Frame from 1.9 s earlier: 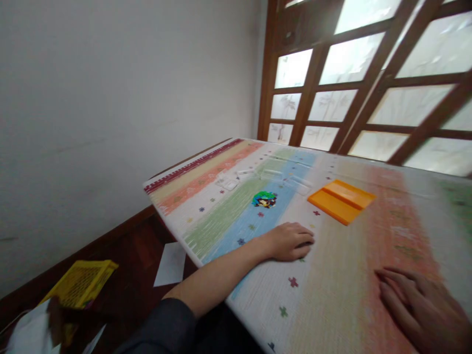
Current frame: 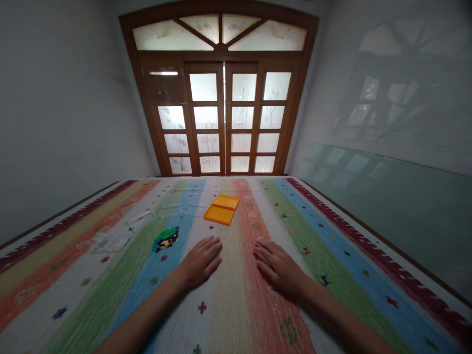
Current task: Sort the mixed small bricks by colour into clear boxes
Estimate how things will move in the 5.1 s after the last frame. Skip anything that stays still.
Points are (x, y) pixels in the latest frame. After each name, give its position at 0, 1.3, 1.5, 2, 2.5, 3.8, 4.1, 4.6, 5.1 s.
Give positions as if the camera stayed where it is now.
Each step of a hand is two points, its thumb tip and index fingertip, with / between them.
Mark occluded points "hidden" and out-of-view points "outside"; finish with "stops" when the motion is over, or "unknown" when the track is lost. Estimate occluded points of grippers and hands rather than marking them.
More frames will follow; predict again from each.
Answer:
left hand: (219, 259)/(222, 248) (221, 276)/(226, 250) stops
right hand: (259, 262)/(252, 255) (247, 272)/(239, 252) stops

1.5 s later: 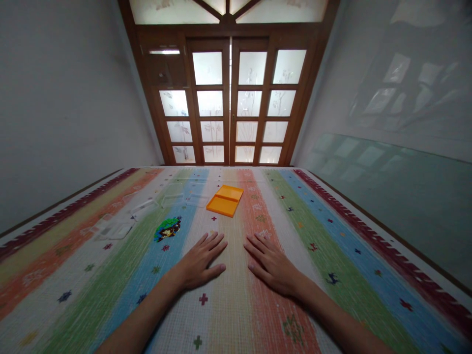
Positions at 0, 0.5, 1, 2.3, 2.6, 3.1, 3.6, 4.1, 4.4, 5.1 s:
pile of small coloured bricks: (168, 229) (168, 229) (168, 229) (168, 229) (168, 229) (168, 229) (168, 229) (168, 229) (172, 227) (183, 226)

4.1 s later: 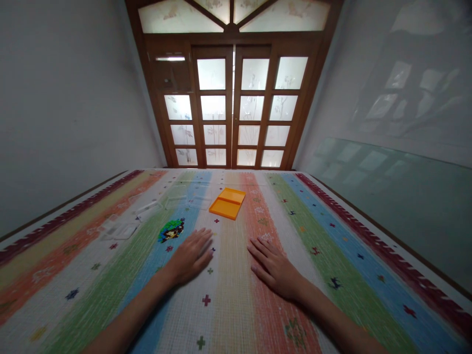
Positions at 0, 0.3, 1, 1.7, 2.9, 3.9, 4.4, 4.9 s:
pile of small coloured bricks: (171, 230) (176, 229) (186, 228) (230, 262) (243, 272) (234, 270) stops
left hand: (210, 253)/(213, 235) (183, 235)/(182, 221) (194, 229)/(193, 221) (237, 269)/(242, 252) (253, 281)/(257, 265) (211, 247)/(205, 258) stops

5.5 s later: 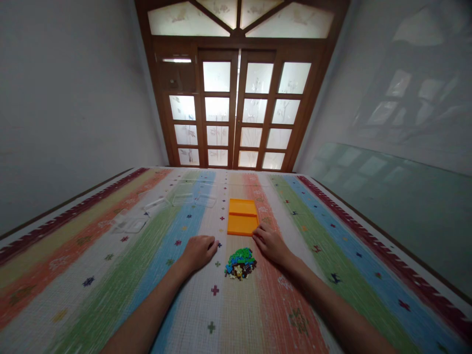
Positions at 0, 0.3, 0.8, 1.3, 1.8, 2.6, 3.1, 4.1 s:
clear hinged box: (204, 197) (204, 197) (204, 197) (204, 197) (204, 196) (213, 218) stops
left hand: (217, 242)/(211, 253) (217, 242)/(211, 253) (217, 243)/(211, 254) (211, 215)/(212, 212) (214, 210)/(212, 204) (212, 235)/(219, 236) (211, 236)/(222, 235) (186, 207)/(188, 199)
right hand: (254, 236)/(253, 241) (254, 236)/(254, 241) (265, 247)/(259, 237) (270, 251)/(263, 242) stops

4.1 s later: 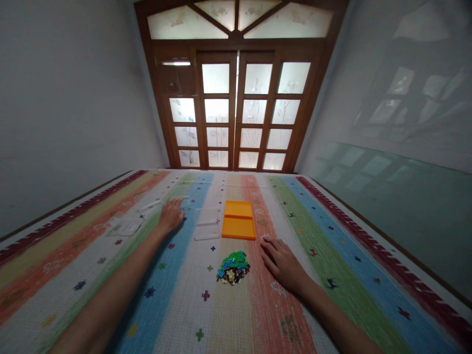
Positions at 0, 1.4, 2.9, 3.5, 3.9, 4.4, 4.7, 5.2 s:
clear hinged box: (176, 200) (229, 245) (268, 227) stops
left hand: (181, 210)/(184, 201) (210, 271)/(230, 262) (198, 259)/(202, 256) (193, 250)/(196, 242) (194, 252)/(197, 239) (183, 244)/(185, 236) (162, 224)/(162, 218) (158, 217)/(158, 215)
right hand: (265, 254)/(259, 245) (240, 283)/(230, 264) (276, 245)/(275, 248) (276, 245)/(272, 244) stops

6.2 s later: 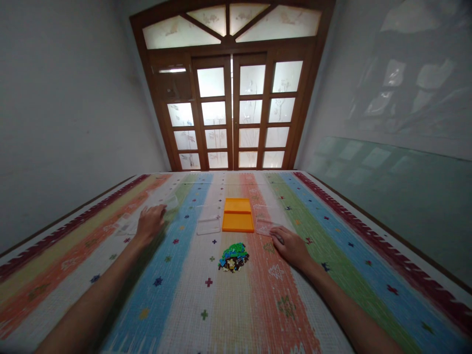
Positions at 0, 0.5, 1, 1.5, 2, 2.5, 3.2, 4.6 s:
clear hinged box: (162, 204) (176, 220) (180, 222) stops
clear box with white label: (128, 227) (128, 227) (128, 227) (128, 227) (128, 227) (124, 228) (193, 213) (208, 230)
left hand: (164, 212)/(167, 210) (172, 230)/(178, 227) (178, 239)/(182, 239) (180, 239)/(182, 232) (139, 227)/(108, 226) (140, 229)/(131, 229) (196, 223)/(188, 202) (212, 244)/(207, 221)
right hand: (275, 237)/(269, 236) (274, 237)/(269, 236) (275, 237)/(270, 236) (275, 237)/(270, 236) (275, 237)/(270, 236) (275, 238)/(270, 235) (245, 254)/(241, 256) (239, 264)/(238, 268)

